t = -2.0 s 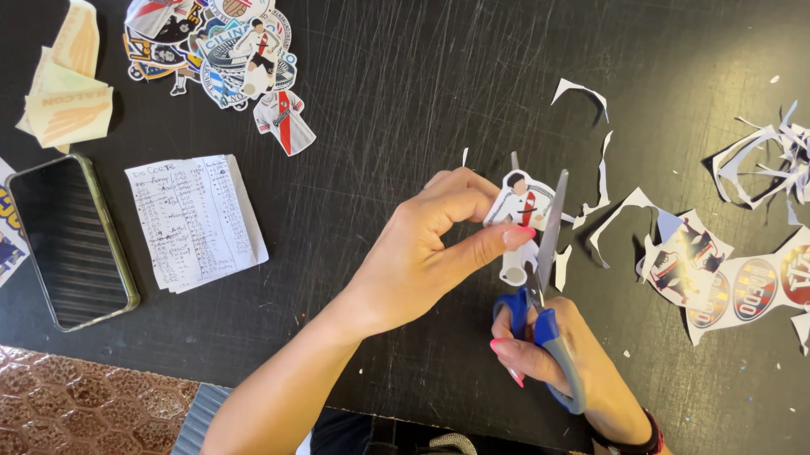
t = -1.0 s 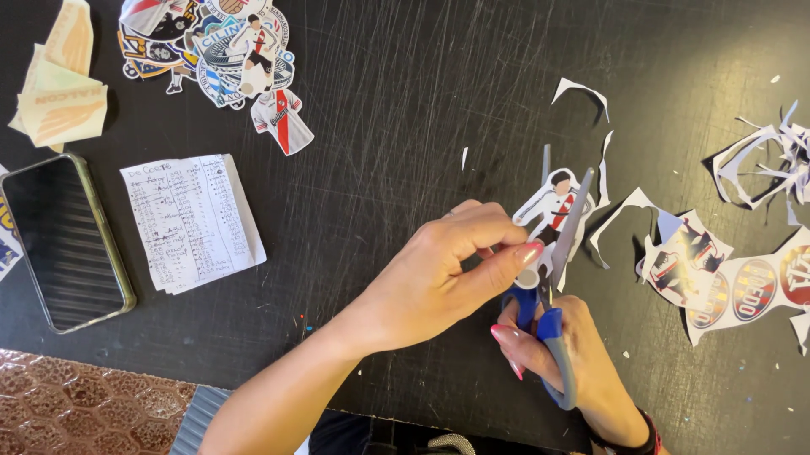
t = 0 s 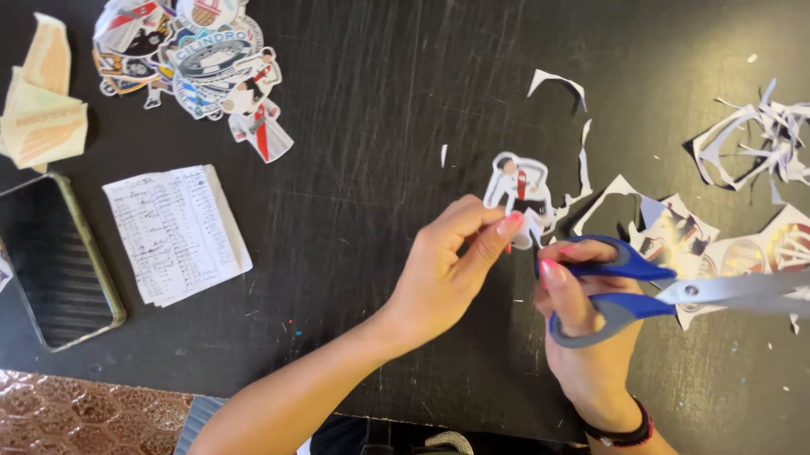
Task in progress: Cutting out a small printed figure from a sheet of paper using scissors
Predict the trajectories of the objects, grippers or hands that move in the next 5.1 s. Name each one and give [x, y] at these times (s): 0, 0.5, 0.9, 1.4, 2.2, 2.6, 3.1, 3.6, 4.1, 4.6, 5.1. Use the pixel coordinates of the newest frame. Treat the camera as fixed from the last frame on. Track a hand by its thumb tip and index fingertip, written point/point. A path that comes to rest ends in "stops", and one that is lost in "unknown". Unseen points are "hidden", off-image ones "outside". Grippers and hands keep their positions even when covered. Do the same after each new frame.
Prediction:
blue and gray scissors: [683, 292] [675, 289] [640, 264] [647, 256] [632, 247] [634, 240] [635, 246] [709, 268] [703, 263] [688, 284] [699, 313]
soccer player paper figure: [520, 198] [557, 231] [484, 194] [518, 215] [504, 229] [499, 223] [503, 224] [523, 241] [514, 235] [523, 221] [541, 220]
tiny white paper scrap: hidden hidden [520, 254] [504, 277] stops
left hand: [511, 227]/[518, 238] [547, 262]/[538, 261] [486, 199]/[496, 209] [513, 219]/[509, 237] [494, 214]/[479, 170] [485, 204]/[472, 168] [489, 207]/[476, 173] [506, 240]/[504, 218] [500, 229]/[493, 221] [508, 235]/[511, 219] [535, 259]/[546, 261]
right hand: [550, 264]/[563, 261] [552, 261]/[564, 261] [534, 253]/[542, 241] [535, 255]/[544, 239] [526, 261]/[530, 248] [526, 260]/[528, 245] [526, 263]/[536, 249] [573, 249]/[584, 247] [577, 258]/[574, 252] [550, 266]/[563, 273] [560, 268]/[577, 274]

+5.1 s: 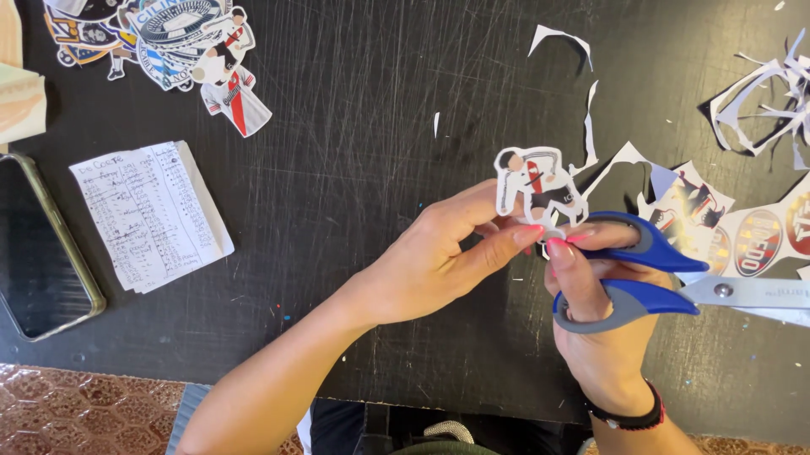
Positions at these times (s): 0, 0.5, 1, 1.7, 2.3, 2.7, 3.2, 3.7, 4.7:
blue and gray scissors: [715, 291] [559, 239] [519, 269] [528, 271] [530, 273] [531, 275] [529, 278] [532, 269] [536, 265]
soccer player paper figure: [540, 192] [474, 134] [486, 181] [512, 198] [518, 204] [516, 206] [503, 215] [512, 216] [513, 210]
left hand: [532, 235]/[545, 237] [465, 193]/[476, 205] [466, 226]/[489, 239] [493, 244]/[501, 270] [493, 250]/[496, 277] [491, 255]/[483, 271] [473, 202]/[485, 216] [481, 206]/[507, 205] [480, 206]/[504, 212]
right hand: [561, 244]/[580, 251] [511, 312]/[510, 324] [476, 338]/[501, 345] [475, 321]/[489, 329] [472, 307]/[494, 322] [471, 308]/[496, 329] [473, 328]/[491, 310] [470, 308]/[487, 263] [474, 309]/[491, 320]

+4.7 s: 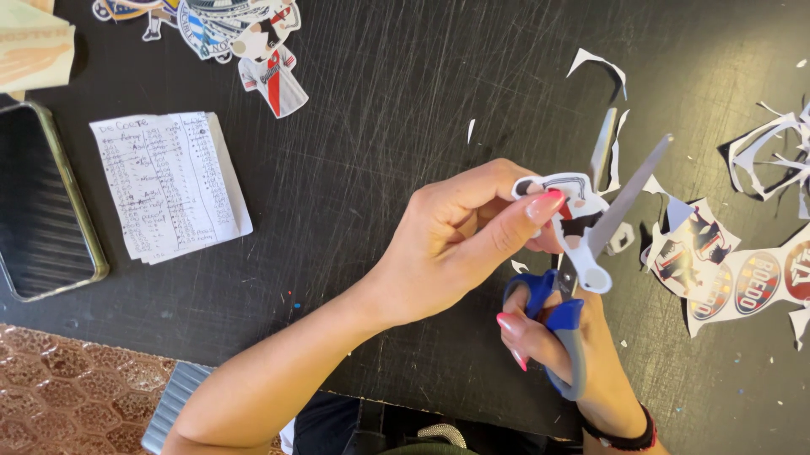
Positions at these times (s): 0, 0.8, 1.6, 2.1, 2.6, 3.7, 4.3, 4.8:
blue and gray scissors: [566, 279] [575, 262] [566, 274] [583, 261] [588, 263] [587, 247] [570, 260] [572, 257]
soccer player paper figure: [573, 221] [588, 243] [580, 255] [595, 265] [599, 267] [612, 271] [576, 272] [577, 273]
left hand: [543, 214]/[560, 223] [557, 241]/[556, 260] [553, 254]/[537, 282] [567, 263]/[552, 289] [568, 265]/[560, 292] [576, 276]/[579, 295] [555, 268]/[537, 301] [556, 271]/[529, 305]
right hand: [500, 316]/[513, 328] [512, 329]/[530, 346] [503, 331]/[516, 348] [504, 324]/[515, 337] [505, 317]/[518, 320] [480, 384]/[489, 384] [497, 335]/[516, 357] [503, 325]/[515, 346]

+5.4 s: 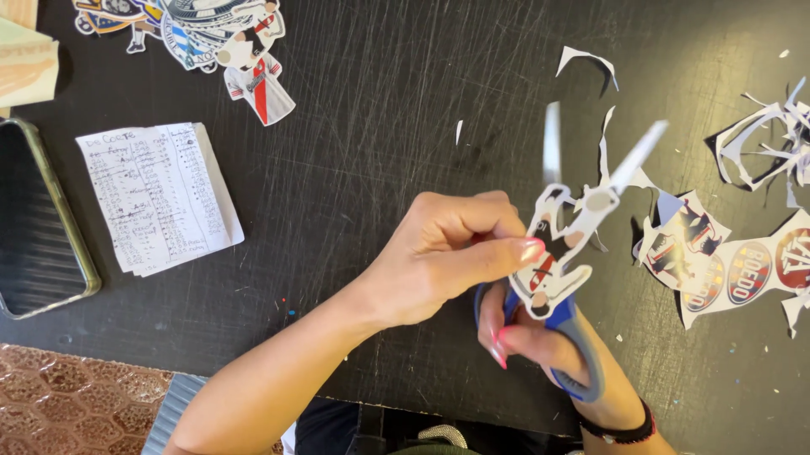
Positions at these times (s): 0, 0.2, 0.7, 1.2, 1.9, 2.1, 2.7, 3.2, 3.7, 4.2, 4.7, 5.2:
blue and gray scissors: [556, 250] [542, 259] [558, 258] [565, 258] [565, 265] [566, 265] [572, 259] [557, 258] [552, 255] stops
soccer player paper figure: [558, 252] [547, 253] [559, 273] [559, 283] [567, 286] [572, 286] [581, 284] [567, 278] [565, 270] [569, 269] [571, 269] [564, 269]
left hand: [532, 247]/[523, 278] [526, 251]/[506, 277] [543, 272]/[514, 304] [541, 277]/[527, 301] [543, 284]/[527, 309] [547, 288]/[532, 312] [555, 288]/[560, 309] [537, 227]/[520, 249] [534, 226]/[521, 248] [529, 230]/[524, 256] [530, 232]/[527, 252] [532, 232]/[530, 250]
right hand: [502, 331]/[500, 346] [505, 355]/[509, 358] [497, 333]/[505, 352] [495, 330]/[465, 298] [494, 315]/[498, 335] [494, 315]/[491, 328] [496, 314]/[504, 345] [495, 323]/[498, 333] [493, 318]/[507, 334] [487, 319]/[511, 356] [487, 324]/[505, 357] [493, 313]/[508, 335]

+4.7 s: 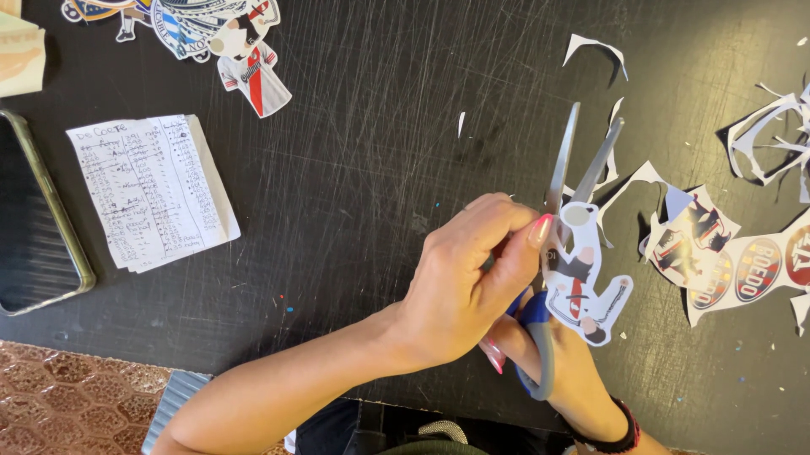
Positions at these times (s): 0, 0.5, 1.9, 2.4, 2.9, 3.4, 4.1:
blue and gray scissors: [552, 253] [554, 253] [565, 266] [563, 265] [560, 265] [558, 266] [616, 226]
soccer player paper figure: [578, 270] [571, 270] [554, 240] [543, 225] [527, 218] [517, 207] [509, 195]
left hand: [537, 231]/[532, 252] [538, 232]/[535, 249] [551, 234]/[553, 252] [540, 220]/[539, 235] [536, 213]/[531, 228] [532, 202]/[528, 212] [526, 193]/[500, 205]
right hand: [489, 323]/[508, 356] [496, 312]/[511, 334] [500, 307]/[520, 340] [500, 305]/[519, 340] [499, 306]/[523, 342] [496, 307]/[527, 340] [550, 270]/[504, 264]

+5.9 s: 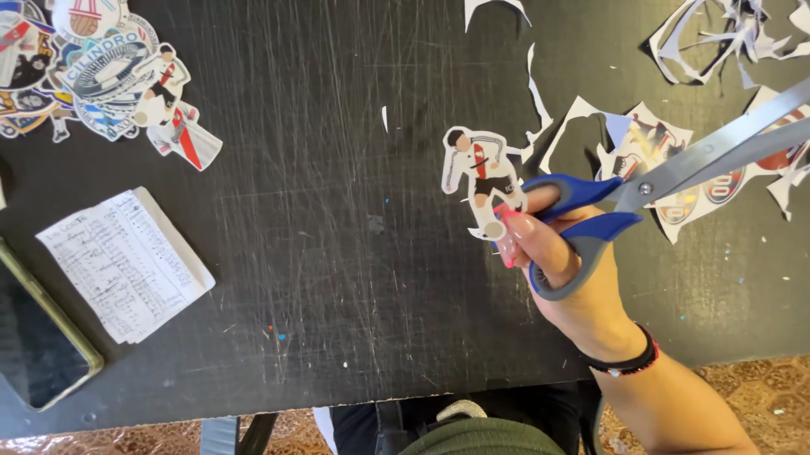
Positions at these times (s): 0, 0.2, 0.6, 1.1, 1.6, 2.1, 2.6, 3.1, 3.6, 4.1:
blue and gray scissors: [640, 191] [644, 190] [647, 198] [602, 166] [594, 185] [602, 184] [592, 170] [582, 157] [585, 150] [576, 156]
soccer player paper figure: [483, 178] [486, 178] [488, 182] [451, 174] [451, 178] [456, 170] [434, 160] [264, 77] [6, 68] hidden
left hand: [10, 342]/[26, 351] [30, 362]/[31, 383] [426, 192]/[444, 199] [410, 177]/[431, 190] [410, 179]/[423, 198] [435, 202]/[436, 201] [424, 194]/[426, 204] [280, 128]/[275, 126] [65, 82]/[9, 71] [167, 61]/[146, 25]
right hand: [514, 215]/[518, 228] [514, 216]/[518, 220] [511, 216]/[517, 245] [503, 193]/[494, 190] [488, 212]/[495, 238] [492, 210]/[492, 232] [492, 207]/[483, 218] [495, 206]/[496, 227] [501, 197]/[500, 210] [490, 203]/[496, 219]

